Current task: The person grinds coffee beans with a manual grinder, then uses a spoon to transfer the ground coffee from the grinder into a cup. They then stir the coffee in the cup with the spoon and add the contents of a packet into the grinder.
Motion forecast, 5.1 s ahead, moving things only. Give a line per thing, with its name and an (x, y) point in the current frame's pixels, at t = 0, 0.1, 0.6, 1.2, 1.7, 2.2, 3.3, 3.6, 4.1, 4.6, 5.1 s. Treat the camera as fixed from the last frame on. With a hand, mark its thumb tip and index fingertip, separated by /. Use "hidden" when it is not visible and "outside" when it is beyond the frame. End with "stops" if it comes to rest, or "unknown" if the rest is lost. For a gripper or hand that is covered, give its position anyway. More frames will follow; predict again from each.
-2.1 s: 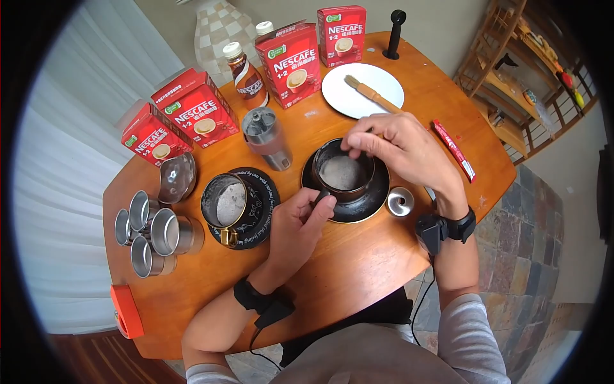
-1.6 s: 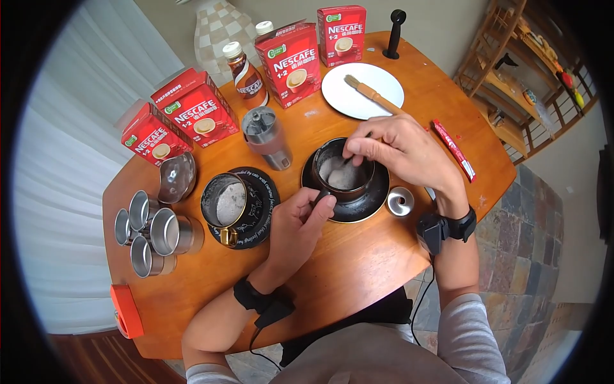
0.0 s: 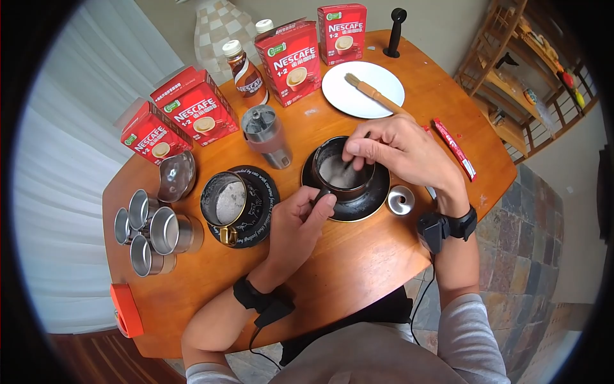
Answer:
small black-handled spoon: (350, 162) (348, 158) (348, 151) (348, 152) (348, 160) (351, 167) (348, 146) (347, 153) (345, 159) (344, 153) (338, 153)

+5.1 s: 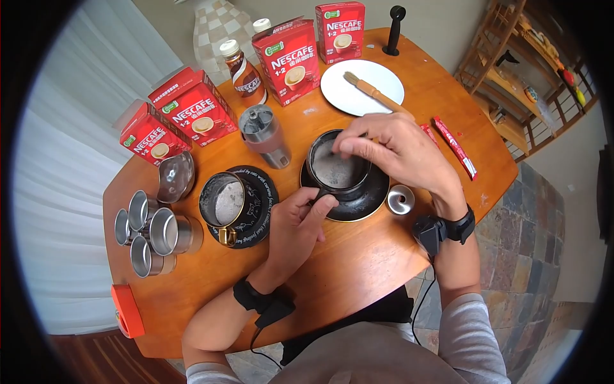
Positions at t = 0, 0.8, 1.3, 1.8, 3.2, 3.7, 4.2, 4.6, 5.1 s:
small black-handled spoon: (337, 153) (343, 164) (343, 148) (345, 161) (349, 158) (349, 158) (350, 158) stops
right hand: (344, 145)/(344, 146) (346, 147)/(347, 152) (346, 140)/(347, 147) (349, 143)/(348, 149) (349, 138)/(356, 148) stops

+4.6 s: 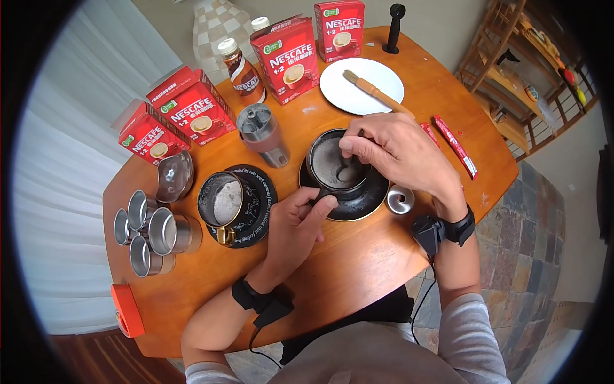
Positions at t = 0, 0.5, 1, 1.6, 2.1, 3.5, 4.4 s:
small black-handled spoon: (348, 160) (350, 162) (349, 162) (350, 162) (344, 153) (345, 172) (342, 186)
right hand: (343, 145)/(354, 150) (342, 142)/(355, 151) (342, 142)/(354, 152) (346, 148)/(355, 150) (348, 141)/(352, 144) (358, 160)/(363, 156) (349, 178)/(352, 169)

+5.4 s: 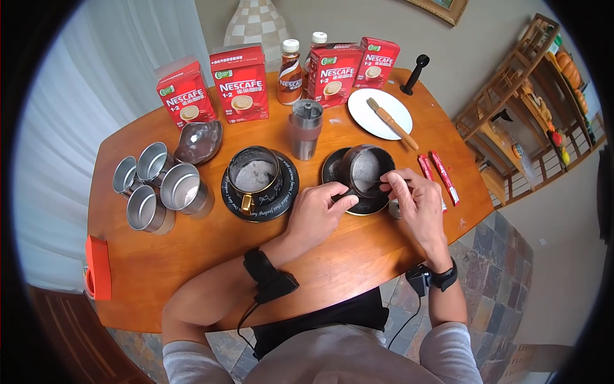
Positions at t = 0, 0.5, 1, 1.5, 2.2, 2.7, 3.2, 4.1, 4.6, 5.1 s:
small black-handled spoon: (380, 182) (380, 166) (391, 158) (258, 168) (264, 175) hidden hidden (261, 167) (272, 175) (265, 190)
black cup with black handle: (366, 172) (364, 171) (360, 170) (365, 164) (371, 156) stops
black cup with gold handle: (255, 175) (255, 175) (255, 175) (255, 175) (255, 175) (255, 175) (255, 175) (253, 175) (269, 189) (273, 195)
left hand: (354, 199)/(348, 195) (355, 197)/(351, 204) (354, 192)/(351, 199) (349, 195)/(344, 193) (335, 205)/(335, 180) (324, 220)/(326, 192) (353, 207)/(356, 192) (255, 208)/(242, 204) (265, 226)/(255, 221) (267, 227)/(259, 231)
right hand: (389, 176)/(385, 180) (414, 153)/(399, 159) (425, 145)/(411, 150) (271, 156)/(273, 154) (274, 198)/(274, 174) (266, 201)/(268, 186) (268, 191)/(268, 184) (272, 169)/(272, 162) (279, 176)/(282, 171) (275, 183)/(281, 181)

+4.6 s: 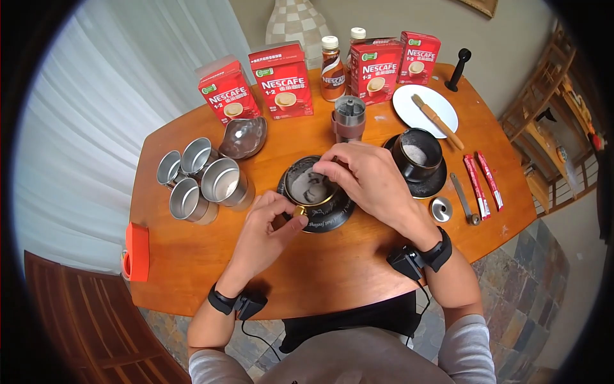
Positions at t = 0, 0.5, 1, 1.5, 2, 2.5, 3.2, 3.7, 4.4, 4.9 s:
small black-handled spoon: (313, 172) (305, 186) (331, 186) (329, 177) (320, 178) (325, 191) (319, 181) (311, 197) (323, 194) (312, 189)
right hand: (320, 172)/(323, 168) (315, 180)/(322, 177) (327, 179)/(333, 176) (327, 174)/(333, 174) (326, 176)/(333, 174) (326, 182)/(331, 182) (323, 179)/(329, 177) (322, 196)/(322, 189) (324, 193)/(330, 190) (321, 184)/(324, 181)

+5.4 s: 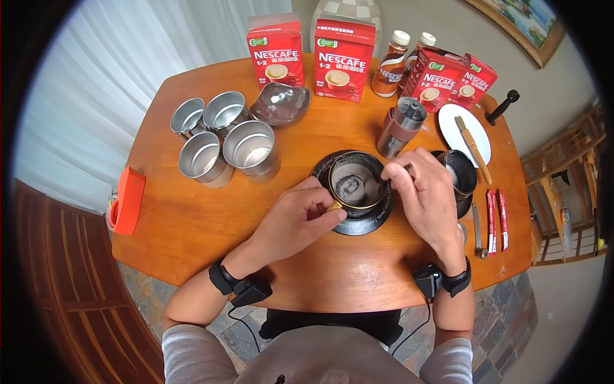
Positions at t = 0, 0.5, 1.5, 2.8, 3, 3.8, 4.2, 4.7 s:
small black-handled spoon: (383, 179) (362, 178) (381, 183) (365, 179) (366, 185) (361, 197) (376, 173) (377, 172)
right hand: (379, 175)/(381, 175) (376, 176)/(379, 179) (378, 178)/(382, 179) (377, 178)/(380, 179) (374, 183)/(377, 181) (366, 195)/(372, 192) (378, 169)/(383, 168) (385, 167)/(385, 166)

